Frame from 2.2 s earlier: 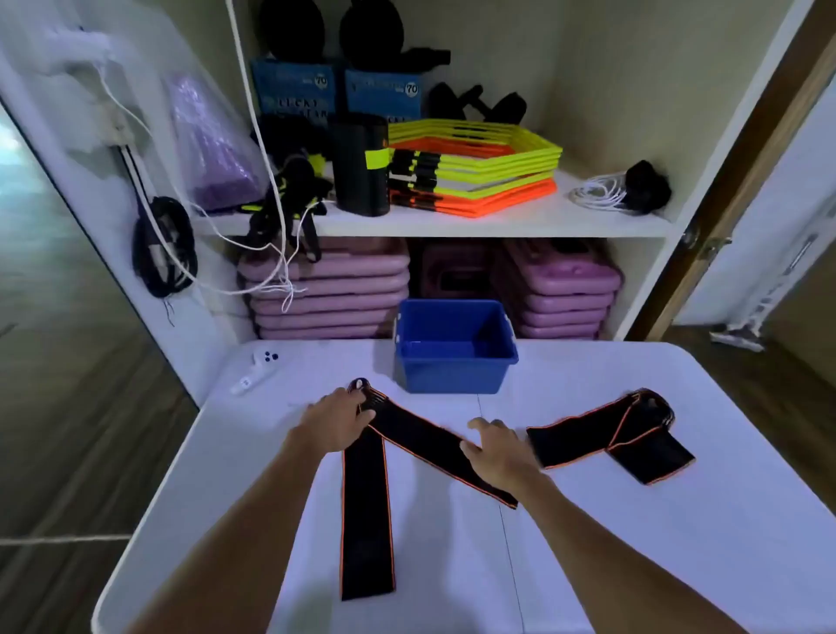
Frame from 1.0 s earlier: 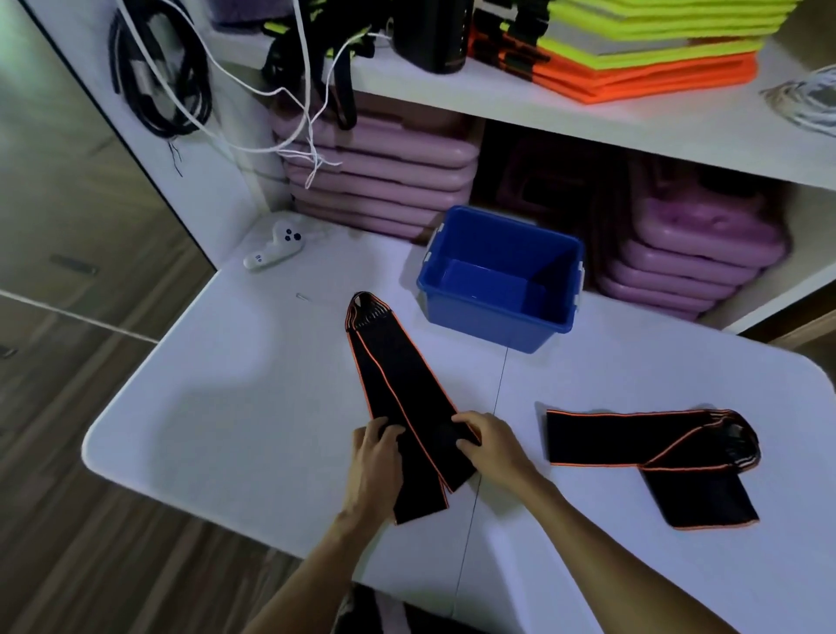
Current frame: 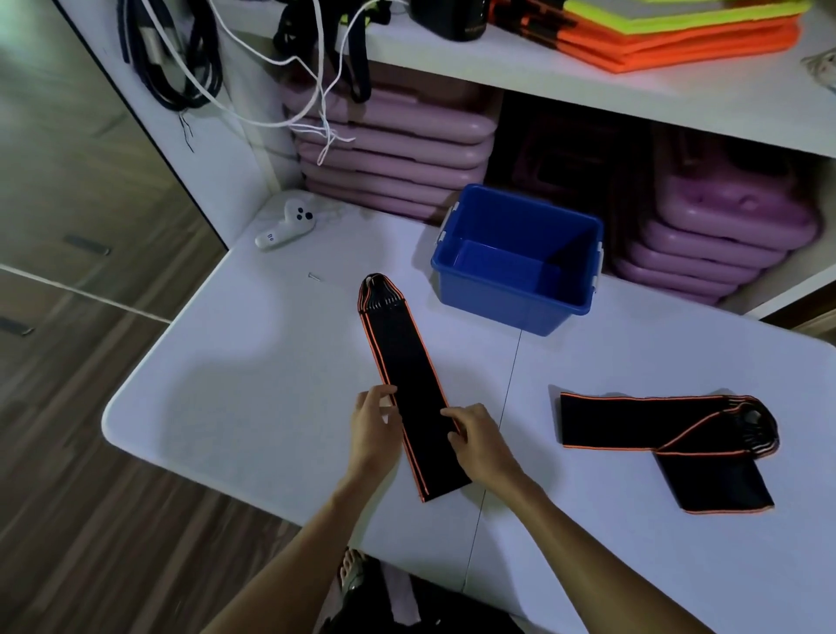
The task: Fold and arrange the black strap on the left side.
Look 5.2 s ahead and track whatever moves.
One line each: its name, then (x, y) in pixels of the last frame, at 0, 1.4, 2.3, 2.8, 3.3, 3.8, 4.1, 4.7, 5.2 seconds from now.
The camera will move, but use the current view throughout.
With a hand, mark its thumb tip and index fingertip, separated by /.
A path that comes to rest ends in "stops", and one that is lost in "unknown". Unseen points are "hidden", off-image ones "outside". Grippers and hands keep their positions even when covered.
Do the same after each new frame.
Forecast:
left hand: (391, 408)/(395, 388) (391, 356)/(384, 322) (441, 457)/(455, 428) (435, 443)/(447, 427) (437, 463)/(438, 439) (424, 441)/(417, 448) (416, 425)/(404, 418) (417, 422)/(403, 390) (432, 460)/(415, 398)
right hand: (451, 432)/(444, 408) (461, 458)/(481, 393) (468, 464)/(484, 415) (474, 480)/(483, 414) (490, 450)/(467, 431) (456, 429)/(453, 418) (448, 416)/(446, 401) (455, 426)/(440, 381) (454, 431)/(437, 397)

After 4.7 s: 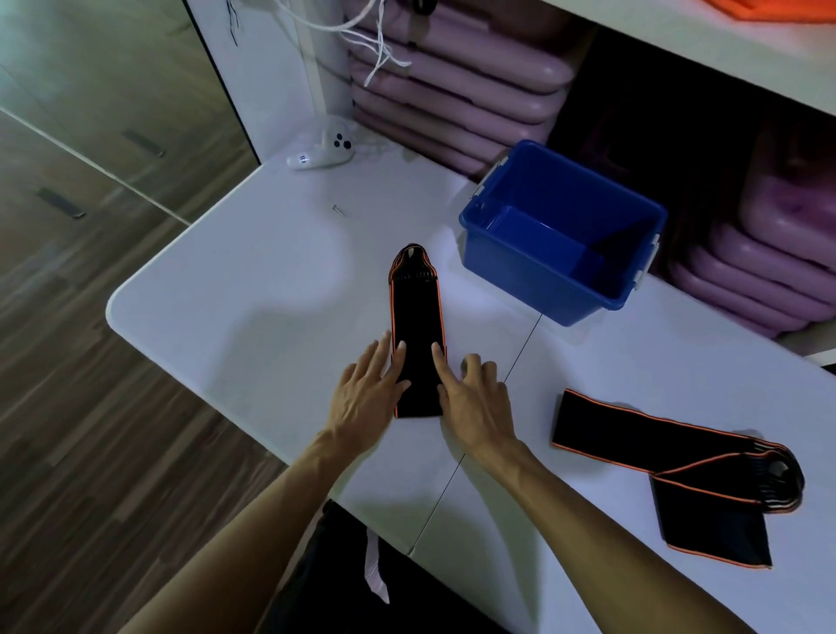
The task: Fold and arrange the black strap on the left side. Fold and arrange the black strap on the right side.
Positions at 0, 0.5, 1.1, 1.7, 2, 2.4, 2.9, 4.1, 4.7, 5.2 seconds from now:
black strap with orange trim: (417, 332) (419, 333) (429, 327) (422, 343) (422, 350) (419, 348) (415, 345) (456, 342) (469, 298) (468, 297)
left hand: (405, 381)/(398, 345) (409, 421)/(408, 356) (408, 358)/(397, 359) (408, 355)/(405, 330) (395, 398)/(415, 360) (409, 398)/(410, 365) (397, 330)/(389, 330) (427, 366)/(444, 325) (440, 303)/(459, 267) (480, 369)/(504, 349)
right hand: (443, 395)/(439, 345) (440, 399)/(432, 360) (441, 370)/(446, 376) (442, 364)/(442, 340) (446, 410)/(437, 356) (449, 393)/(436, 357) (433, 324)/(434, 321) (463, 375)/(476, 325) (472, 325)/(492, 285) (527, 377)/(552, 356)

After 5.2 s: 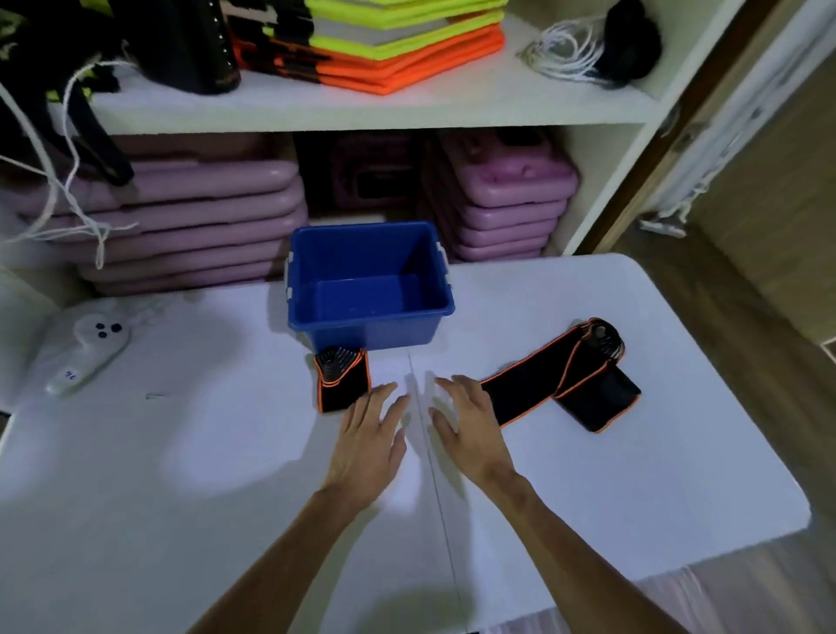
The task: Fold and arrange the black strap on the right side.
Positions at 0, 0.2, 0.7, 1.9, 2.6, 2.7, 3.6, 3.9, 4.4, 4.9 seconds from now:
black strap with orange trim: (568, 375) (568, 375) (568, 375) (560, 379) (559, 387) (560, 389) (567, 386) (555, 392) (552, 396) (548, 398)
left hand: (398, 432)/(402, 400) (454, 426)/(462, 399) (517, 422)/(518, 397) (599, 416)/(582, 375) (488, 409)/(511, 409) (476, 411)/(502, 414) (556, 436)/(541, 423) (512, 420)/(506, 404) (509, 428)/(500, 435) (510, 434)/(492, 450)
right hand: (434, 407)/(438, 377) (513, 413)/(517, 390) (611, 385)/(614, 362) (615, 326)/(611, 331) (628, 338)/(628, 342) (627, 340)/(628, 343) (628, 338)/(628, 341) (625, 333)/(628, 340) (626, 329)/(627, 328) (614, 325)/(612, 325)

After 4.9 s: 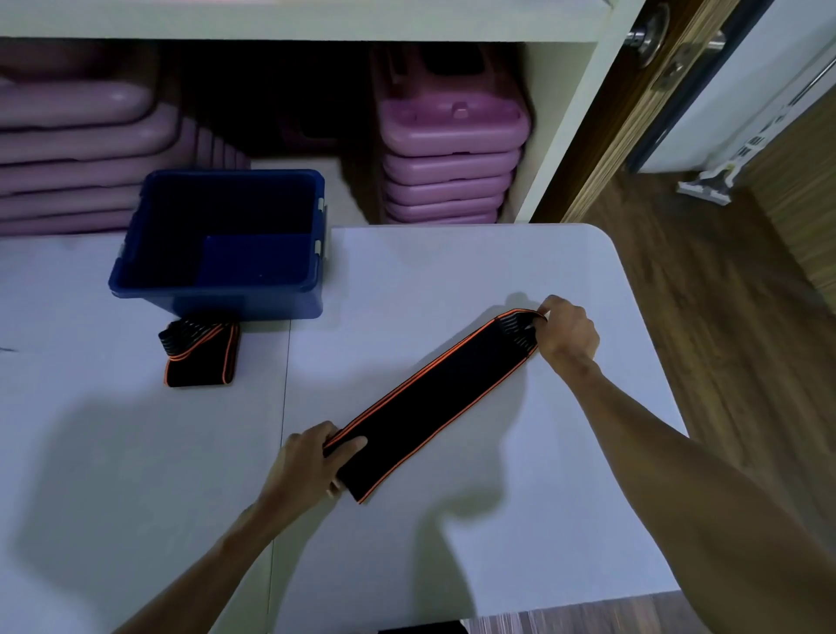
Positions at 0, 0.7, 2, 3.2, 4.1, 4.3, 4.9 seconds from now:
black strap with orange trim: (434, 397) (425, 400) (444, 395) (413, 408) stops
left hand: (364, 438)/(345, 452) (372, 477)/(343, 406) (358, 424)/(361, 417) (330, 478)/(340, 464) (457, 356)/(461, 321) (450, 353)/(455, 318) (345, 501)/(364, 472)
right hand: (546, 316)/(547, 316) (536, 321)/(535, 300) (361, 489)/(383, 435) (353, 506)/(366, 451) (356, 509)/(367, 454) (355, 509)/(366, 454) (359, 509)/(388, 459)

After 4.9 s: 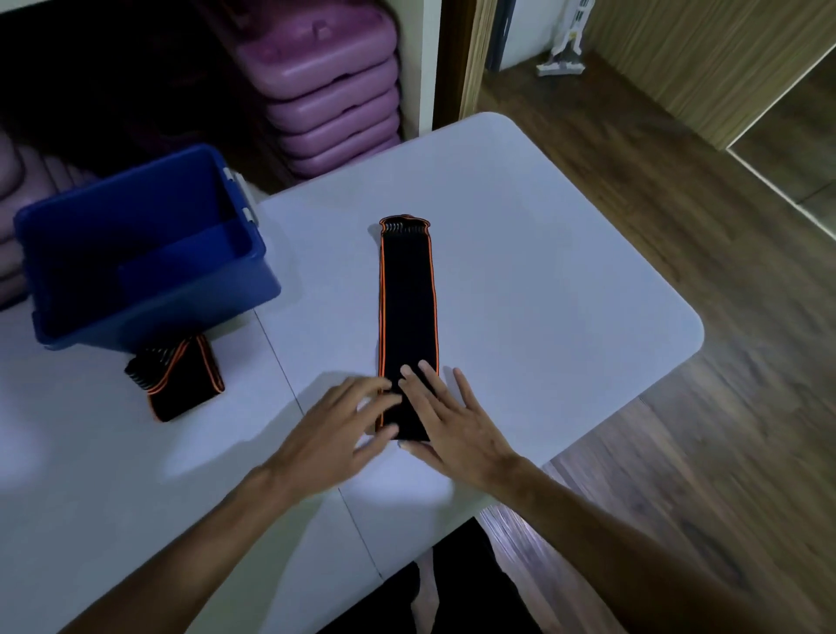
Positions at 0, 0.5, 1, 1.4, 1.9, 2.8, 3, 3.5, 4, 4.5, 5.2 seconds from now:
black strap with orange trim: (408, 327) (406, 325) (408, 316) (411, 309) (406, 313) (402, 311) (404, 309) (404, 316) (400, 305) (405, 324) (400, 312)
left hand: (394, 425)/(397, 397) (381, 424)/(392, 396) (388, 345)/(388, 340) (406, 350)/(394, 323) (402, 363)/(401, 328) (410, 386)/(396, 345) (409, 336)/(399, 309) (399, 313)/(389, 281) (389, 376)/(397, 344) (387, 394)/(401, 371) (389, 336)/(384, 326)
right hand: (406, 435)/(410, 382) (419, 417)/(413, 394) (422, 344)/(427, 333) (434, 330)/(432, 322) (432, 335)/(429, 323) (435, 383)/(428, 346) (431, 388)/(424, 348) (432, 385)/(422, 350) (428, 366)/(423, 343) (436, 398)/(435, 381) (425, 326)/(418, 320)

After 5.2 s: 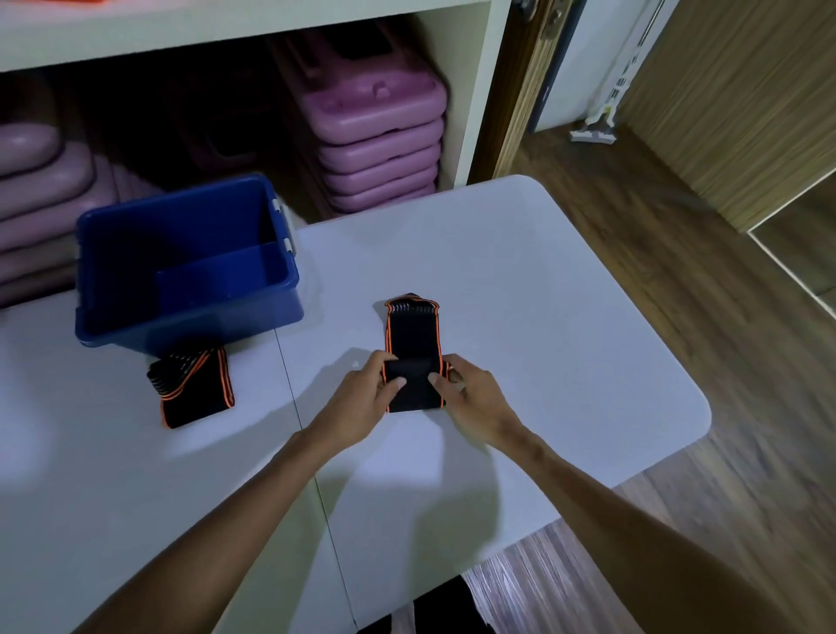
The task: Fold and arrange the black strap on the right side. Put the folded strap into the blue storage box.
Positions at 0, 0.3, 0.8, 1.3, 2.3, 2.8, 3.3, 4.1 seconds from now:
black strap with orange trim: (414, 356) (417, 354) (423, 351) (431, 357) (424, 361) (333, 287) (145, 254) (160, 272)
left hand: (400, 378)/(397, 367) (404, 365)/(401, 338) (407, 356)/(395, 326) (415, 364)/(417, 338) (416, 353)/(398, 325) (318, 310)/(315, 267) (66, 265)/(47, 238) (88, 276)/(76, 246)
right hand: (436, 374)/(430, 366) (432, 371)/(435, 349) (434, 371)/(458, 341) (440, 372)/(445, 338) (442, 358)/(449, 327) (362, 309)/(339, 267) (183, 263)/(158, 235) (194, 286)/(156, 258)

